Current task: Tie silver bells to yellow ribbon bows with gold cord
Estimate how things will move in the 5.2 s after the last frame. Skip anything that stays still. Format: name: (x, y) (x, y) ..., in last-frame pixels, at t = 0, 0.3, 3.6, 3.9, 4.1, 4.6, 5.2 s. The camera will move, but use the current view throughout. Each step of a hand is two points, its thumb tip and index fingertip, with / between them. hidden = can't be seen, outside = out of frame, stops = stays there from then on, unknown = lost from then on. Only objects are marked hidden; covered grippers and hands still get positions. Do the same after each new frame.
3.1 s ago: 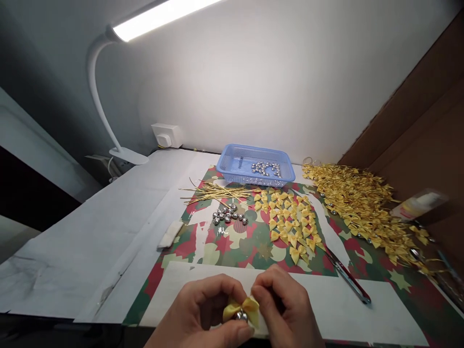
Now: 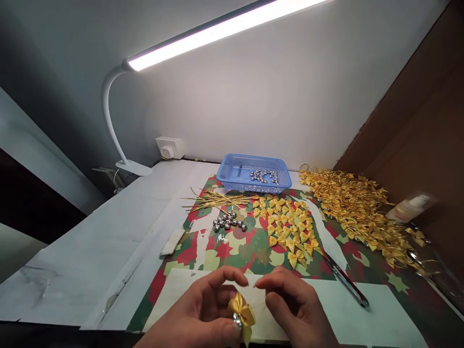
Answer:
yellow ribbon bow with silver bell: (241, 314) (244, 324) (248, 280) stops
gold cord: hidden hidden (250, 289) (247, 291) (246, 290) (245, 294) (247, 307)
left hand: (248, 331)/(249, 291) (253, 329)/(261, 277) unknown
right hand: (258, 301)/(249, 296) (246, 308)/(241, 320) (263, 286)/(246, 264) (260, 290)/(244, 267) (259, 290)/(241, 268) (256, 295)/(238, 274) (252, 308)/(242, 305)

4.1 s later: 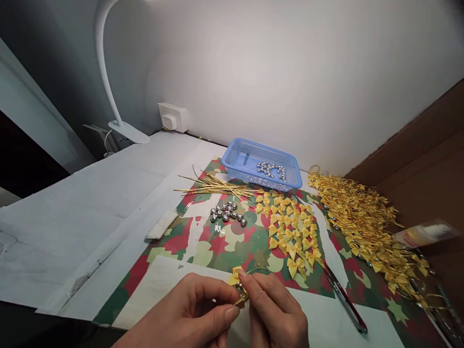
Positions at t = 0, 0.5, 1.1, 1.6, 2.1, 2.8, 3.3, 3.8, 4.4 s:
gold cord: (241, 301) (240, 305) (242, 325) (247, 339) (250, 314) (249, 310) (247, 310) (248, 311) (245, 306)
left hand: (255, 306)/(248, 323) (252, 306)/(241, 333) (245, 321)/(239, 346) (248, 317)/outside (246, 308)/(251, 310) (243, 308)/(254, 311) unknown
right hand: (254, 299)/(239, 273) (250, 305)/(235, 279) (248, 329)/(238, 323) (253, 328)/(242, 322) (262, 309)/(251, 315) (261, 311)/(247, 308) (261, 310)/(245, 308) (259, 307)/(247, 307) (259, 298)/(247, 304)

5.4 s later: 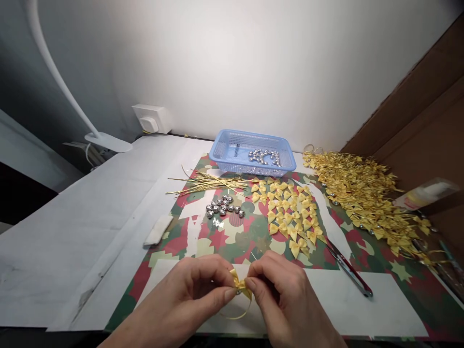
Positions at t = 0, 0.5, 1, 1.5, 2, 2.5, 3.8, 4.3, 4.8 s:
gold cord: (238, 315) (233, 316) (230, 316) (238, 304) (239, 304) (237, 307) (229, 317) (228, 321) (232, 321)
left hand: (238, 288)/(235, 307) (235, 283)/(234, 305) (237, 284)/(239, 301) (241, 278)/(236, 293) (241, 280)/(237, 301) (241, 280)/(235, 302) (240, 287)/(233, 302) (240, 291)/(234, 307) (239, 300)/(232, 311)
right hand: (255, 281)/(251, 294) (269, 296)/(246, 299) (251, 303)/(236, 315) (262, 301)/(246, 300) (263, 301)/(248, 301) (261, 299)/(248, 300) (260, 293)/(250, 311) (259, 294)/(249, 310) (262, 300)/(248, 313)

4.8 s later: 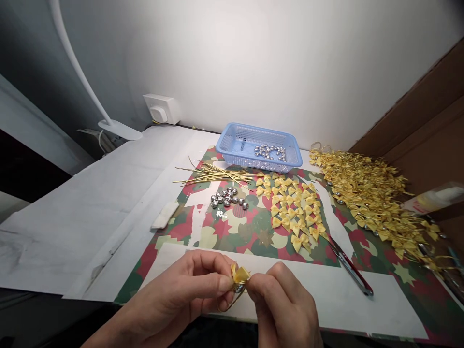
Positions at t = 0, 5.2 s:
yellow ribbon bow with silver bell: (240, 277) (240, 257)
gold cord: (232, 302) (238, 282)
left hand: (239, 284)/(232, 293) (236, 266)/(241, 257)
right hand: (261, 287)/(247, 297) (245, 253)/(246, 270)

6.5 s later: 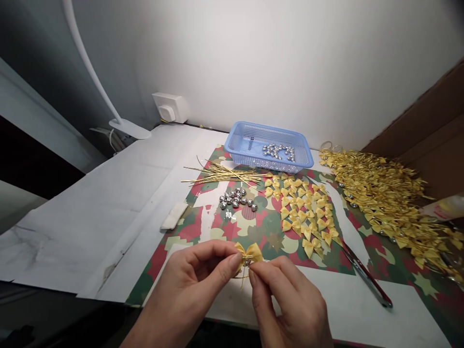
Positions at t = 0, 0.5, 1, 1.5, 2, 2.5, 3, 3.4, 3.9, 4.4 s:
yellow ribbon bow with silver bell: (248, 256) (249, 256) (250, 261) (249, 260) (248, 263) (248, 264) (248, 260) (250, 259) (251, 262) (252, 265)
gold cord: (241, 277) (243, 277) (246, 283) (247, 282) (246, 286) (245, 289) (243, 290) (244, 291) (244, 295) (245, 296)
left hand: (248, 254)/(247, 262) (248, 255)/(247, 265) (252, 253)/(251, 269) (253, 254)/(249, 267) (254, 255)/(248, 271) (251, 252)/(249, 272) (249, 251)/(244, 268) (249, 253)/(245, 271) (251, 254)/(245, 275) (258, 267)/(249, 275)
right hand: (259, 275)/(247, 275) (260, 272)/(249, 276) (261, 268)/(249, 272) (263, 269)/(252, 273) (261, 269)/(250, 273) (261, 270)/(248, 273) (262, 269)/(247, 264) (264, 268)/(250, 269) (265, 268)/(251, 276) (262, 268)/(252, 275)

